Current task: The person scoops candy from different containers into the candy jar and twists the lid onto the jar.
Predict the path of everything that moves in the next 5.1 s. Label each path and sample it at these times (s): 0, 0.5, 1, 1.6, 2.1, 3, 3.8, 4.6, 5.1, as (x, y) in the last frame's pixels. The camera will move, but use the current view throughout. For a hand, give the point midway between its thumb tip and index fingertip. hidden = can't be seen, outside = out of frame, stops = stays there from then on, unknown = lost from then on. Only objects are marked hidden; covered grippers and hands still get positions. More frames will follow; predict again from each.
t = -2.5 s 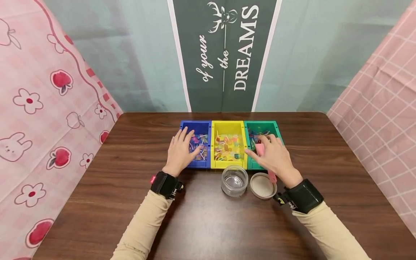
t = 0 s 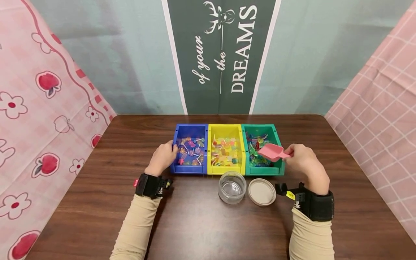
pink plastic scoop: (276, 153) (275, 158) (272, 158) (269, 157) (267, 158) (265, 154) (266, 154) (269, 151) (268, 151)
right hand: (292, 158) (289, 163) (285, 165) (281, 166) (278, 166) (271, 165) (275, 165) (280, 161) (280, 161)

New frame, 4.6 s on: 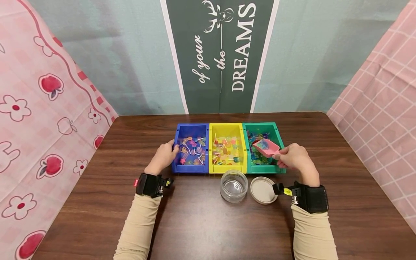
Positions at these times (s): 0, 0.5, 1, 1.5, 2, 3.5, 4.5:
pink plastic scoop: (270, 149) (269, 149) (276, 151) (277, 155) (272, 159) (260, 172) (260, 172)
scoopful of light blue and green candies: (263, 146) (262, 146) (266, 147) (265, 152) (259, 157) (247, 174) (233, 188)
right hand: (281, 159) (282, 159) (290, 159) (293, 161) (291, 167) (274, 177) (274, 176)

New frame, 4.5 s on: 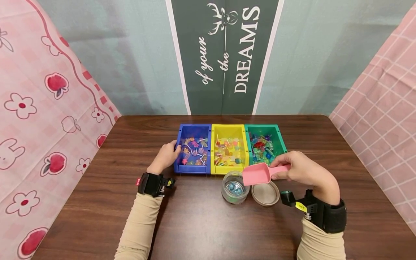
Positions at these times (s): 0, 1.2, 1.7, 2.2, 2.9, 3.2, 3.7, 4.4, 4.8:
pink plastic scoop: (263, 173) (272, 168) (277, 164) (276, 160) (273, 159) (271, 158) (269, 158) (266, 155) (266, 155)
right hand: (276, 178) (289, 175) (294, 169) (289, 165) (284, 166) (281, 165) (280, 165) (276, 164) (275, 165)

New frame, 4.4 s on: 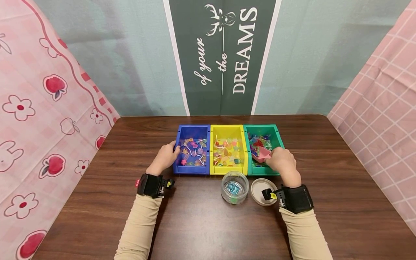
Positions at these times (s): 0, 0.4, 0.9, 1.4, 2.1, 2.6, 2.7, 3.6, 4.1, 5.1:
pink plastic scoop: (265, 155) (265, 155) (265, 155) (266, 153) (271, 151) (273, 153) (273, 153) (273, 160) (268, 166) (260, 175)
scoopful of green and dark blue candies: hidden hidden hidden (259, 150) (263, 148) (262, 150) (262, 150) (260, 158) (254, 166) (248, 179)
right hand: (275, 164) (273, 165) (273, 164) (276, 160) (284, 161) (286, 163) (287, 163) (288, 168) (284, 173) (275, 182)

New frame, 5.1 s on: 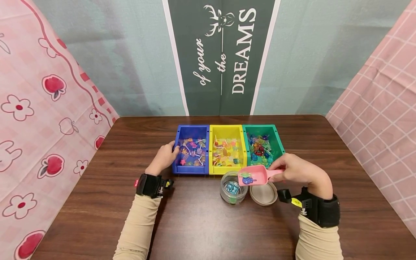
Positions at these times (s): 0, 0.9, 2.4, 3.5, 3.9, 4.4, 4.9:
pink plastic scoop: (259, 175) (257, 173) (274, 166) (272, 159) (270, 158) (268, 158) (266, 157)
scoopful of green and dark blue candies: (247, 178) (242, 182) (235, 188) hidden hidden hidden hidden
right hand: (274, 182) (271, 177) (290, 173) (285, 163) (280, 162) (280, 162) (277, 162)

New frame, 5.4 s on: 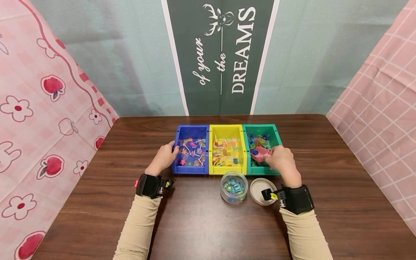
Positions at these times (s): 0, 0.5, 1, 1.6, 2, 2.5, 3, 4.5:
pink plastic scoop: (263, 154) (261, 153) (262, 153) (266, 151) (269, 150) (269, 150) (272, 149) (267, 158)
scoopful of blue and purple candies: (255, 152) (255, 151) (256, 151) (258, 148) (260, 146) (260, 147) (262, 145) (254, 156)
right hand: (272, 161) (269, 164) (271, 162) (277, 158) (281, 157) (281, 158) (284, 157) (282, 167)

